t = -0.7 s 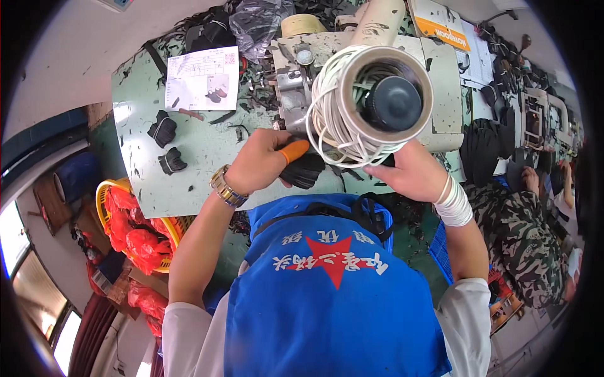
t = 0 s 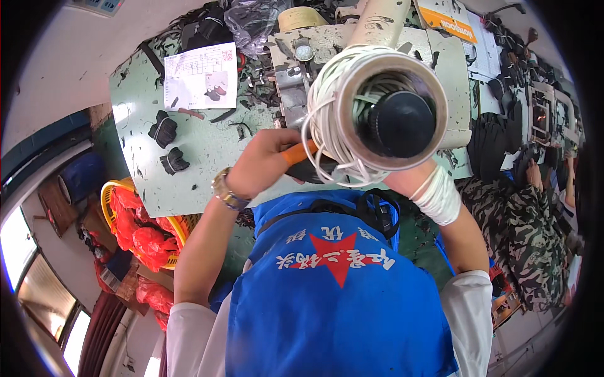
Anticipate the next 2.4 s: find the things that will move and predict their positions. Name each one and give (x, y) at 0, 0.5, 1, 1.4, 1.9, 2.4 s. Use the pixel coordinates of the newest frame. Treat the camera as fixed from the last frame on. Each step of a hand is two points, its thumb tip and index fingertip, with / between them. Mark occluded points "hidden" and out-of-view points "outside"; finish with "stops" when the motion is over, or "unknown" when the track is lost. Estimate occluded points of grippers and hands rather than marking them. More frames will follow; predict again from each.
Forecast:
stack of black fabric pieces: (310, 171) (302, 168) (308, 173) (304, 171) (301, 172) (301, 243)
left hand: (311, 142)/(311, 151) (300, 140)/(299, 138) (314, 146)/(309, 146) (312, 145)/(309, 142) (313, 141)/(302, 147) (308, 247)/(319, 228)
right hand: (376, 147)/(362, 125) (379, 151)/(368, 130) (367, 149)/(357, 129) (370, 154)/(361, 131) (370, 156)/(353, 130) (390, 169)/(387, 149)

